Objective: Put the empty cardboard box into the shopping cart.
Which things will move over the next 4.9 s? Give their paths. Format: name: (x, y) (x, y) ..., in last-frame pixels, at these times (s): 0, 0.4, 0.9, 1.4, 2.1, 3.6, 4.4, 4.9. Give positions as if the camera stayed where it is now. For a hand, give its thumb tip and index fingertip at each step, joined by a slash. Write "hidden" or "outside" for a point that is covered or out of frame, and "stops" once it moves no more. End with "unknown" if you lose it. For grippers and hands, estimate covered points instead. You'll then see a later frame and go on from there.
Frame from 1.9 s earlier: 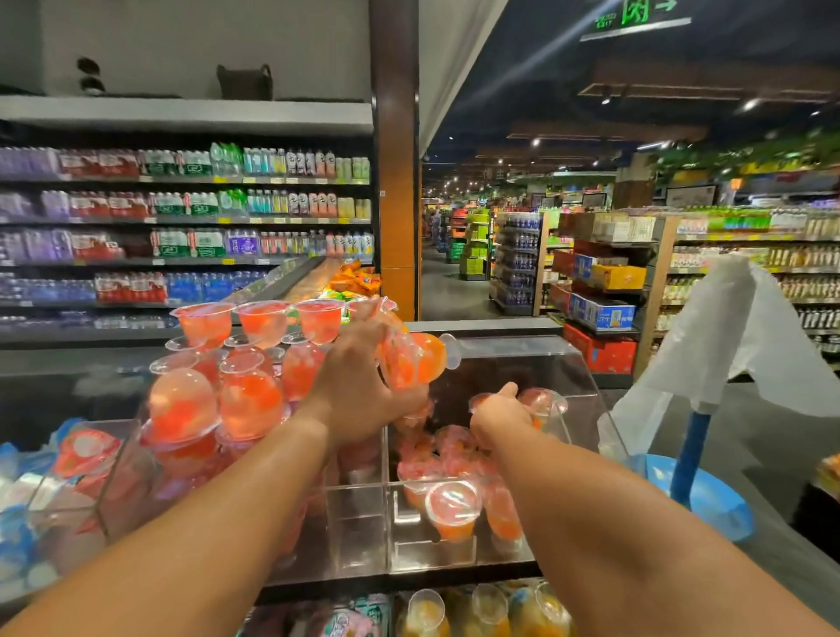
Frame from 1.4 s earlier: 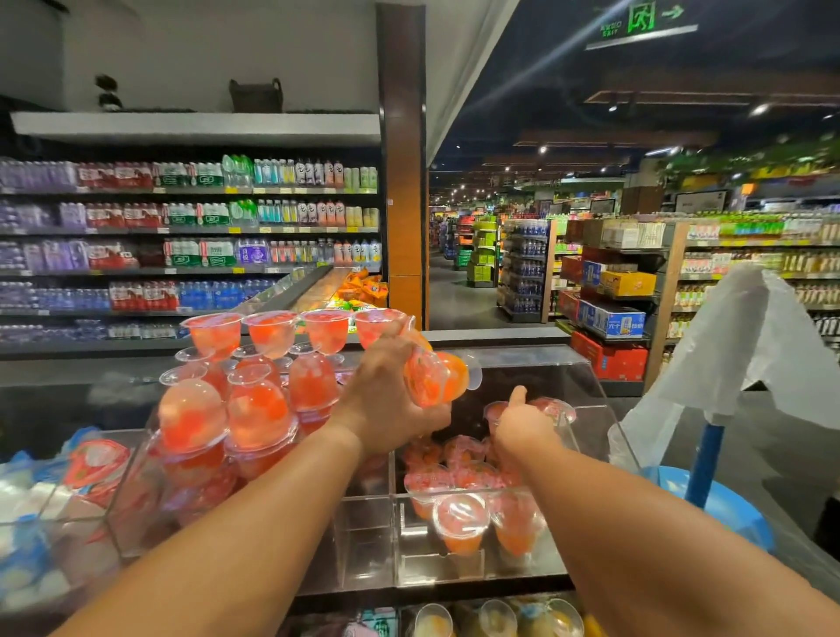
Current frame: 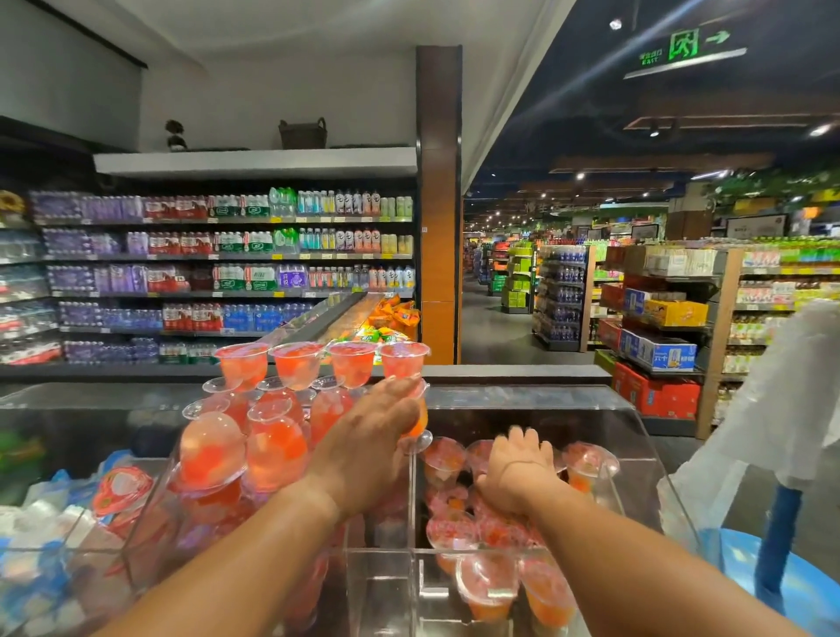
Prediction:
bunch of orange jelly cups: (412, 418) (429, 419) (482, 455) (542, 495) (568, 508) hidden hidden hidden
left hand: (396, 442)/(413, 426) (418, 439)/(441, 415) (494, 476)/(500, 424) (531, 506)/(552, 468) (558, 524)/(564, 492) unknown
right hand: (477, 470)/(500, 440) (487, 474)/(505, 434) (481, 443)/(492, 461) (554, 445)/(552, 448) (574, 454)/(570, 454) unknown

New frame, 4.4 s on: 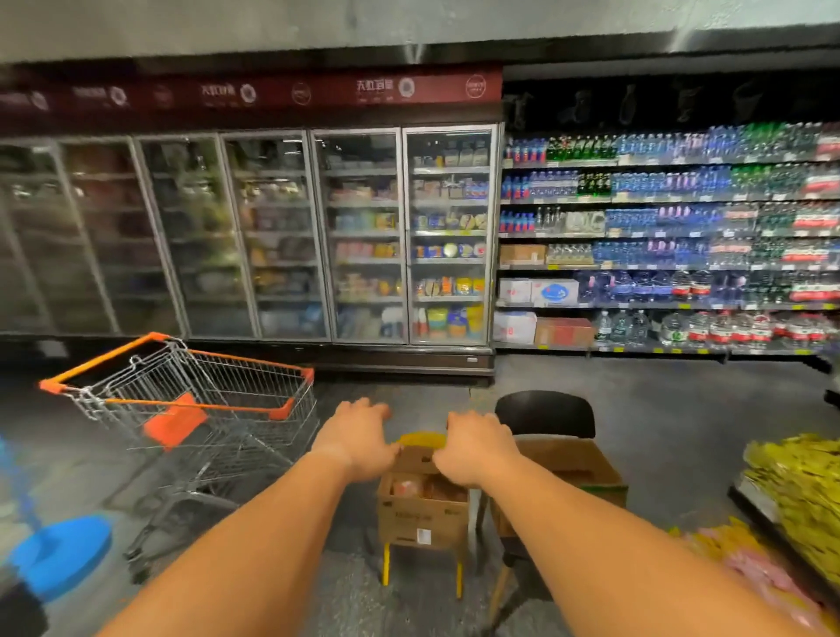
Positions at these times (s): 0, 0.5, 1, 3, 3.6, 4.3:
bunch of orange jelly cups: hidden hidden hidden (410, 513) (406, 504) (419, 443)
bunch of orange jelly cups: hidden hidden hidden (425, 507) (422, 506) (428, 453)
left hand: (404, 443)/(387, 410) (402, 390)/(397, 372) (415, 371)/(409, 361) (412, 503)/(416, 501) (414, 495)/(409, 500) (415, 439)/(425, 440)
right hand: (435, 449)/(447, 429) (416, 393)/(427, 382) (429, 370)/(434, 365) (421, 499)/(423, 501) (420, 495)/(430, 497) (428, 457)/(432, 455)

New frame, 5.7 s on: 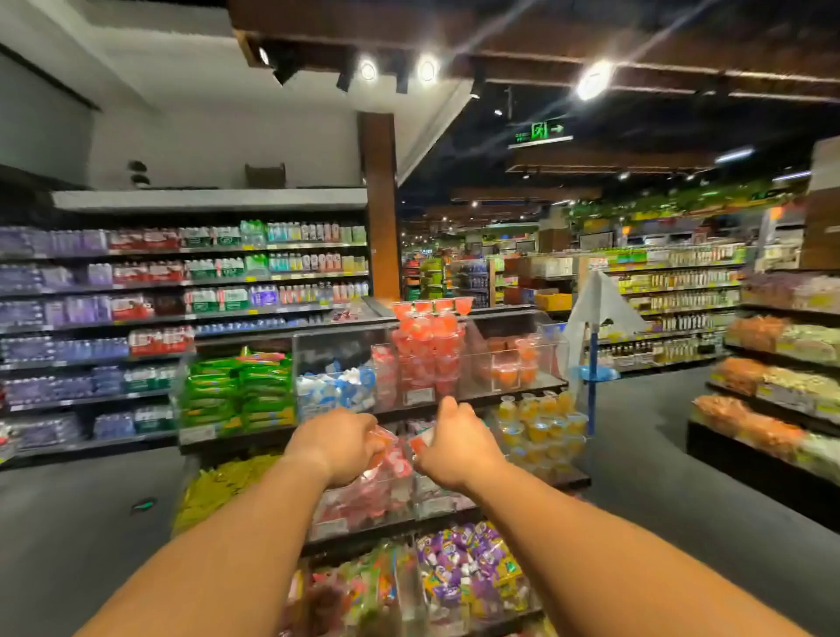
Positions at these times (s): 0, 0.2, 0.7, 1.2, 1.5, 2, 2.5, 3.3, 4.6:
bunch of orange jelly cups: (379, 444) (469, 424) (517, 370) (523, 341) (514, 328) (488, 323) (490, 321) (498, 323) (489, 329)
bunch of orange jelly cups: (421, 448) (513, 420) (560, 365) (555, 343) (537, 334) (509, 335) (501, 346) stops
left hand: (386, 438)/(378, 426) (479, 417)/(468, 409) (524, 364)/(516, 359) (535, 333)/(526, 327) (523, 321)/(516, 315) (497, 316)/(489, 310) (499, 316)/(491, 310) (506, 316)/(496, 297) (495, 305)/(487, 295)
right hand: (415, 445)/(445, 413) (508, 421)/(530, 395) (555, 363)/(570, 349) (550, 350)/(558, 329) (534, 340)/(542, 321) (515, 338)/(512, 329) (506, 347)/(506, 340) (502, 328)/(496, 311) (493, 332)/(486, 314)

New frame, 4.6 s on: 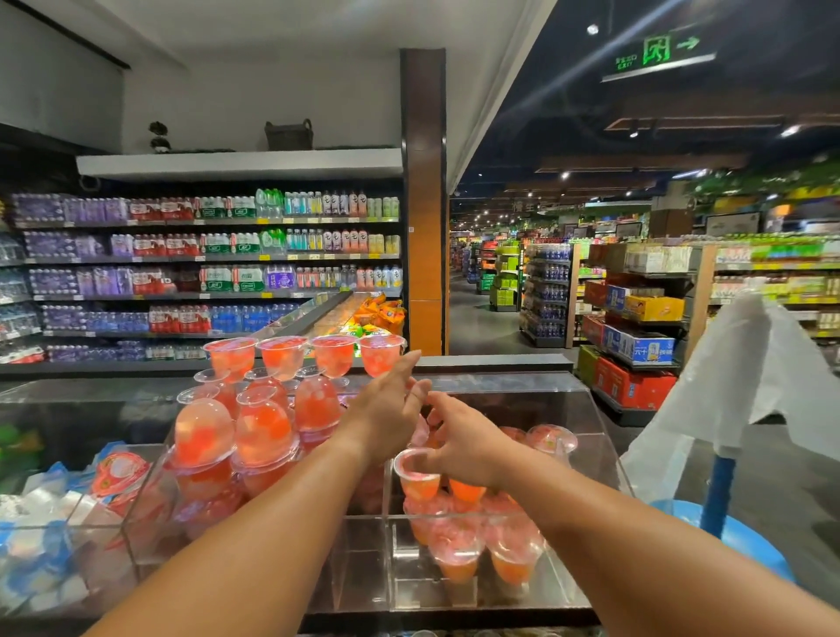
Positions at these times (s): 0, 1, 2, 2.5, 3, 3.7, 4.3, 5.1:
bunch of orange jelly cups: (419, 431) (423, 483) (430, 484) (430, 484) hidden hidden hidden hidden
left hand: (425, 379)/(420, 345) (463, 402)/(460, 386) (454, 456)/(433, 431) outside unknown
right hand: (403, 460)/(412, 393) (484, 507)/(508, 480) (517, 462)/(546, 464) outside unknown

